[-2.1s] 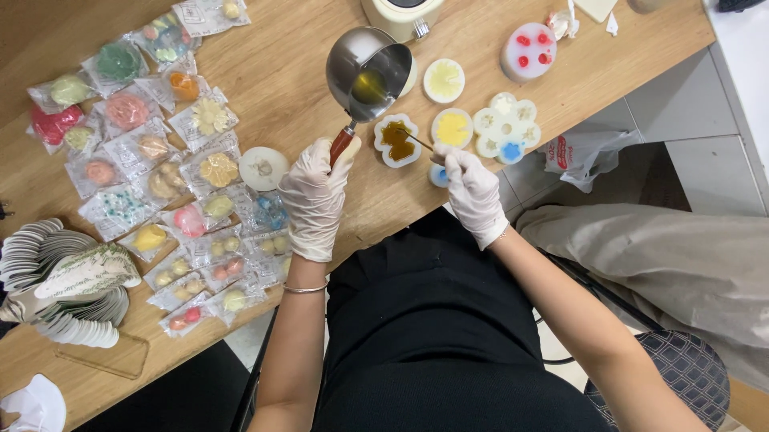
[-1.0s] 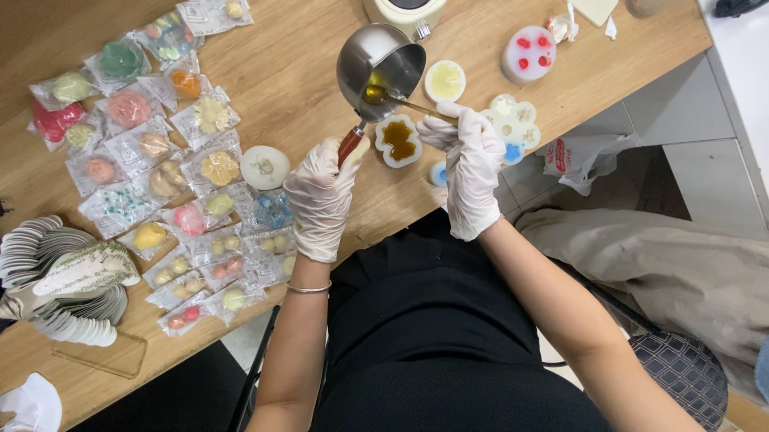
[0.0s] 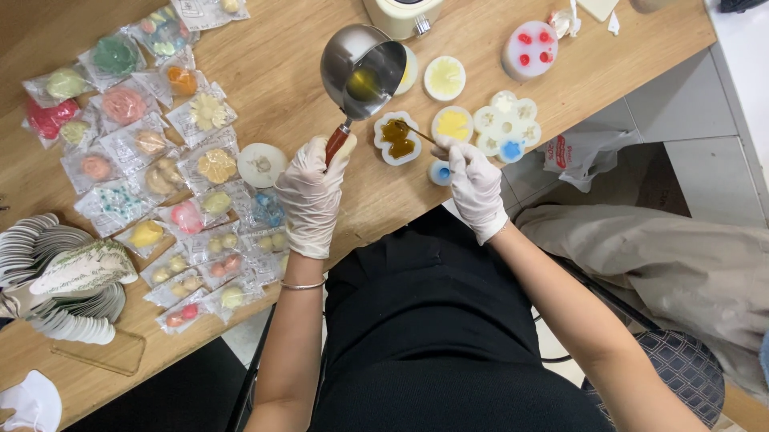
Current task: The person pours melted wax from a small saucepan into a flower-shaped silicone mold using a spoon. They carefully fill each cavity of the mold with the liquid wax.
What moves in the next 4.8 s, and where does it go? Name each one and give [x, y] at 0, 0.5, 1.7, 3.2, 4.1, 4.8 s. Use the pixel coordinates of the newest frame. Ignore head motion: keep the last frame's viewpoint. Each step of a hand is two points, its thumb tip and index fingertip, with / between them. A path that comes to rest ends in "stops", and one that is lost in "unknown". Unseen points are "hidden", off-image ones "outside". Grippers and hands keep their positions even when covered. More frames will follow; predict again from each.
small gold long-handled spoon: [423, 137] [423, 142] [424, 114] [425, 100] [415, 110] [427, 138]
right hand: [453, 151]/[444, 142] [446, 176]/[441, 156] [486, 122]/[455, 116] [479, 118]/[453, 106] [477, 116]/[448, 111] [459, 152]/[446, 143]

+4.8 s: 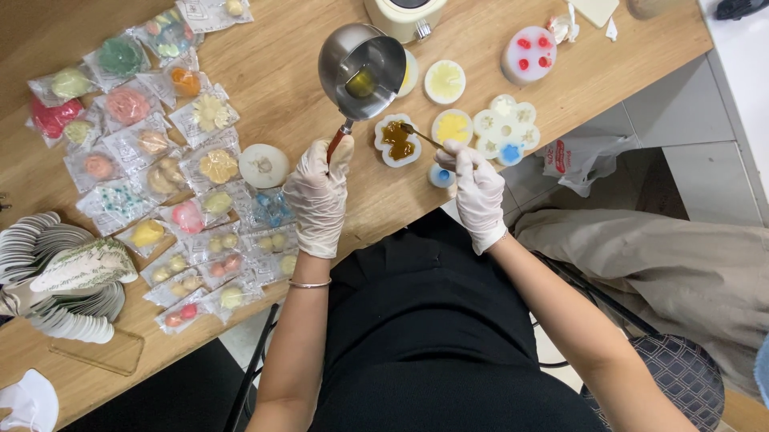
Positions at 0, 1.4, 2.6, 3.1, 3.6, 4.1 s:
small gold long-handled spoon: [429, 140] [411, 106] [426, 156] [437, 126] [417, 102] [415, 115]
right hand: [461, 154]/[448, 146] [467, 116]/[440, 110] [454, 177]/[446, 168] [484, 158]/[471, 140] [468, 119]/[444, 108] [472, 123]/[446, 117]

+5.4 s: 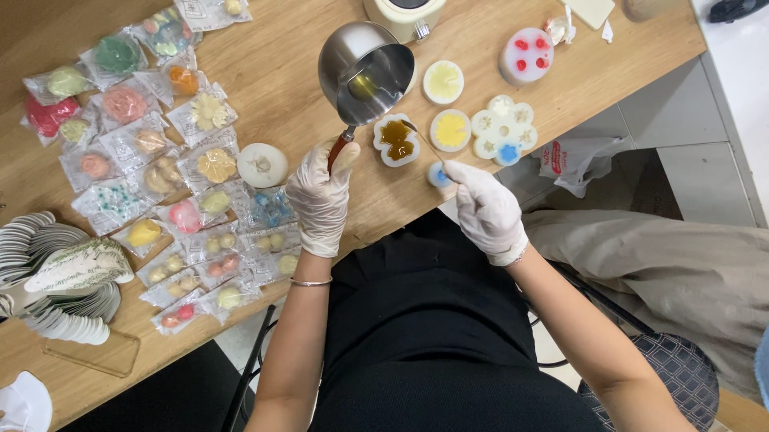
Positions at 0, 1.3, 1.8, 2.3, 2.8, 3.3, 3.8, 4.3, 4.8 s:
small gold long-handled spoon: [429, 148] [403, 118] [438, 139] [422, 153] [420, 120] [401, 112] [410, 106] [411, 106] [400, 108]
right hand: [461, 182]/[453, 165] [459, 126]/[432, 120] [489, 146]/[465, 141] [445, 180]/[439, 166] [474, 149]/[458, 133] [447, 136]/[430, 120] [456, 128]/[437, 112] [453, 132]/[437, 114] [444, 138]/[429, 122]

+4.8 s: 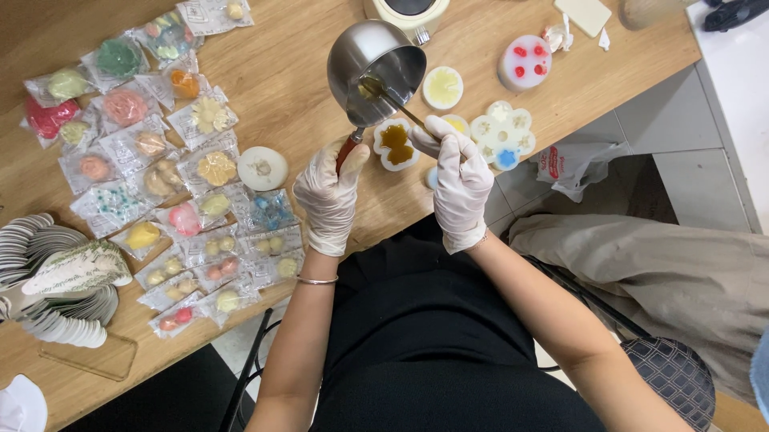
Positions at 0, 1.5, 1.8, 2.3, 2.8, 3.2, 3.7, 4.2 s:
small steel saucepan with wooden handle: [375, 74] [373, 72] [368, 69] [369, 84] [342, 84] [353, 88] [369, 87] [373, 83]
small gold long-handled spoon: [404, 110] [411, 110] [407, 107] [402, 120] [437, 148] [429, 155] [437, 163] [411, 121]
left hand: [367, 147]/[351, 144] [366, 146]/[350, 142] [363, 144]/[345, 141] [364, 152]/[349, 151] [345, 150]/[332, 155] [350, 154]/[336, 161] [362, 154]/[348, 148] [370, 158]/[350, 158]
right hand: [448, 140]/[433, 124] [453, 135]/[437, 118] [452, 136]/[435, 118] [458, 132]/[433, 125] [483, 154]/[460, 152] [449, 183]/[443, 170] [460, 199]/[456, 180] [452, 158]/[438, 134]

